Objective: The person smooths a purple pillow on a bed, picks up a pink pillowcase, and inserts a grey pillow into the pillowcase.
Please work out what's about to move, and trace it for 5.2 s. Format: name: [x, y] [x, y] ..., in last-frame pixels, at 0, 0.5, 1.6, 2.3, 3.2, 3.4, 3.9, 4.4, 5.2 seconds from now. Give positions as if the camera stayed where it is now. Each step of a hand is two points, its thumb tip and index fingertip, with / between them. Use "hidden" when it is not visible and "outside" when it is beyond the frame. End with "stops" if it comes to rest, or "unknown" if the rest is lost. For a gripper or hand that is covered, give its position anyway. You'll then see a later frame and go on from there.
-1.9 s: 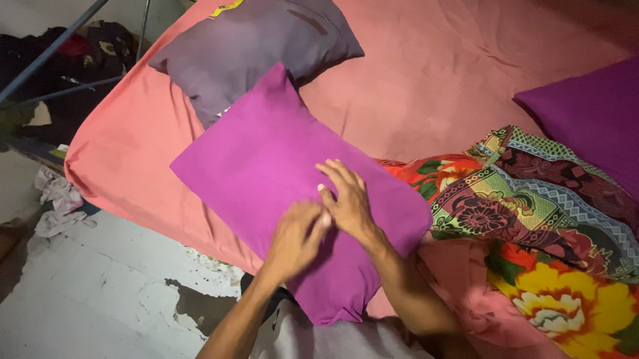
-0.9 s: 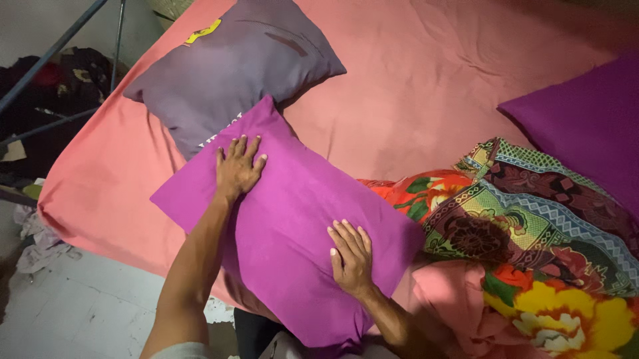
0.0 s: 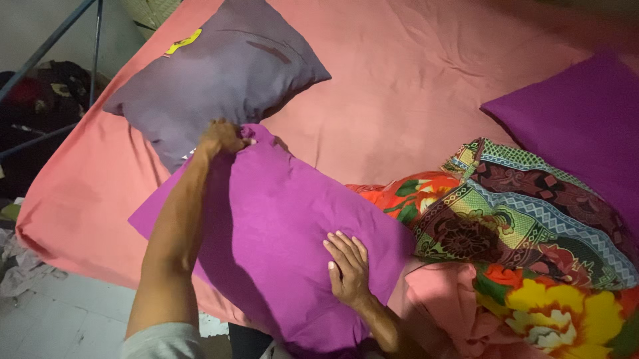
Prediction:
magenta-purple pillow: [280, 239] [270, 231] [283, 237] [246, 205] [235, 212] [235, 212] [235, 214] [228, 175] [256, 178]
left hand: [255, 139]/[235, 139] [229, 109]/[222, 108] [176, 183]/[174, 189] [95, 145]/[85, 115] [256, 270]/[235, 250] [251, 270]/[231, 252] [196, 277]/[188, 272] [154, 250]/[162, 249] [219, 276]/[230, 280]
right hand: [333, 261]/[327, 241] [330, 256]/[324, 236] [375, 273]/[397, 257] [349, 273]/[362, 251] [301, 241]/[301, 215] [316, 239]/[319, 213] [330, 213]/[330, 218] [356, 204]/[342, 202] [344, 240]/[354, 254]

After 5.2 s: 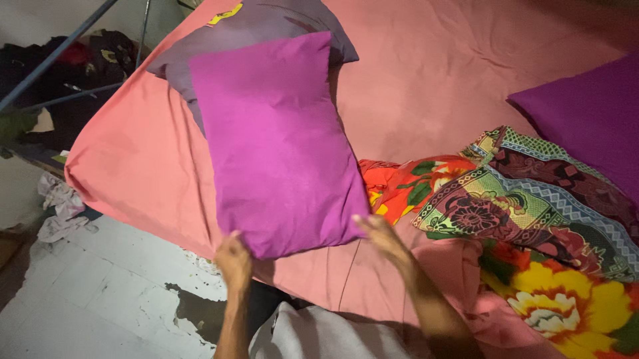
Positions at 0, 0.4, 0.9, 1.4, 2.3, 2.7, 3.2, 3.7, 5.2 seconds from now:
left hand: [236, 238]/[245, 243] [213, 233]/[211, 238] [273, 176]/[265, 155] [260, 180]/[246, 161] [310, 216]/[302, 190] [309, 225]/[305, 198] [311, 225]/[308, 201] [309, 227]/[305, 202] [355, 302]/[358, 285]
right hand: [356, 220]/[364, 234] [376, 205]/[381, 205] [293, 181]/[292, 158] [325, 177]/[331, 154] [267, 149]/[265, 124] [276, 107]/[280, 83] [287, 85]/[296, 68] [271, 153]/[272, 128] [317, 251]/[319, 231]

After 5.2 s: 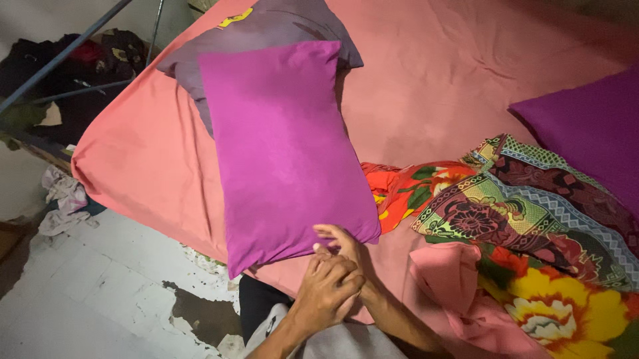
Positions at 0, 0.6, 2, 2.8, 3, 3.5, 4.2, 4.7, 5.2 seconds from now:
left hand: [354, 292]/[357, 275] [339, 285]/[330, 270] [340, 265]/[348, 241] [285, 232]/[278, 206] [285, 218]/[276, 195] [280, 197]/[267, 174] stops
right hand: [319, 244]/[321, 225] [317, 276]/[305, 260] [317, 238]/[308, 231] [358, 192]/[367, 176] [325, 189]/[330, 167] [304, 181]/[307, 158] [283, 168]/[283, 144] [283, 137]/[284, 114] [293, 136]/[302, 113]

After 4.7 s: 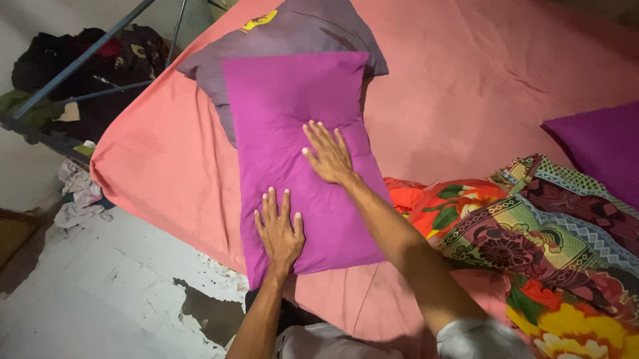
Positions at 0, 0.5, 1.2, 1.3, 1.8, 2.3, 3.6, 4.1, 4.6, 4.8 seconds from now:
magenta-purple pillow: [304, 166] [304, 166] [304, 166] [304, 166] [303, 162] [303, 161] [317, 175] stops
left hand: [299, 215]/[286, 191] [299, 217]/[285, 193] [287, 237]/[272, 215] [282, 238]/[266, 218] [260, 227]/[257, 228] [252, 230]/[252, 234] [365, 338]/[378, 323] [332, 199]/[322, 174] [297, 186]/[283, 163] [288, 176]/[274, 154]
right hand: [303, 150]/[306, 126] [314, 150]/[325, 126] [341, 216]/[351, 192] [349, 215]/[360, 191] [379, 205]/[385, 206] [384, 207]/[386, 212] [315, 261]/[318, 253] [341, 202]/[341, 182] [387, 215]/[396, 195] [401, 213]/[410, 202]

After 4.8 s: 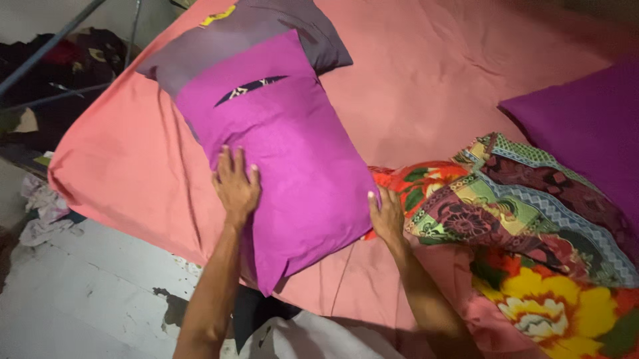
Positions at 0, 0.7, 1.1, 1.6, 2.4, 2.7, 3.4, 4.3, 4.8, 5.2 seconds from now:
magenta-purple pillow: [280, 162] [282, 165] [281, 167] [282, 168] [279, 168] [281, 168] [280, 168] [288, 149] [316, 138] [321, 155]
left hand: [256, 168]/[240, 148] [244, 149]/[220, 135] [263, 112]/[248, 93] [259, 96]/[252, 97] [259, 98]/[249, 101] [240, 93]/[240, 90] [249, 107]/[243, 106] [221, 89]/[218, 97] [307, 213]/[314, 226] [334, 197]/[341, 205]
right hand: [371, 196]/[378, 185] [377, 221]/[379, 208] [375, 226]/[369, 244] [377, 234]/[375, 253] [284, 164]/[283, 141] [285, 187]/[282, 163] [292, 199]/[289, 176] [378, 182]/[375, 181] [314, 23]/[319, 22] [275, 120]/[273, 113]

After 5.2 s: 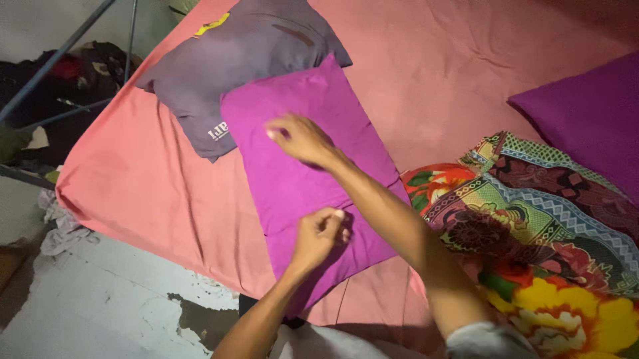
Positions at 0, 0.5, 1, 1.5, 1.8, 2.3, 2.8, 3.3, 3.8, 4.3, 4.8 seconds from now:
magenta-purple pillow: [316, 176] [321, 182] [323, 182] [321, 183] [320, 185] [319, 186] [318, 185] [316, 184] [317, 182] [314, 192] [312, 196]
left hand: [336, 212]/[343, 220] [334, 217]/[330, 211] [305, 195]/[293, 195] [310, 210]/[303, 207] [316, 218]/[300, 209] [306, 209]/[303, 208] [316, 220]/[307, 206] [311, 213]/[307, 205] [306, 221]/[308, 212] [284, 214]/[291, 203] [288, 227]/[293, 216]
right hand: [272, 135]/[270, 128] [338, 221]/[340, 207] [361, 192]/[358, 173] [357, 196]/[369, 194] [358, 210]/[365, 192] [334, 214]/[336, 191] [324, 221]/[315, 198] [323, 220]/[317, 202] [377, 183]/[370, 174] [387, 211]/[378, 196] [337, 239]/[338, 230]

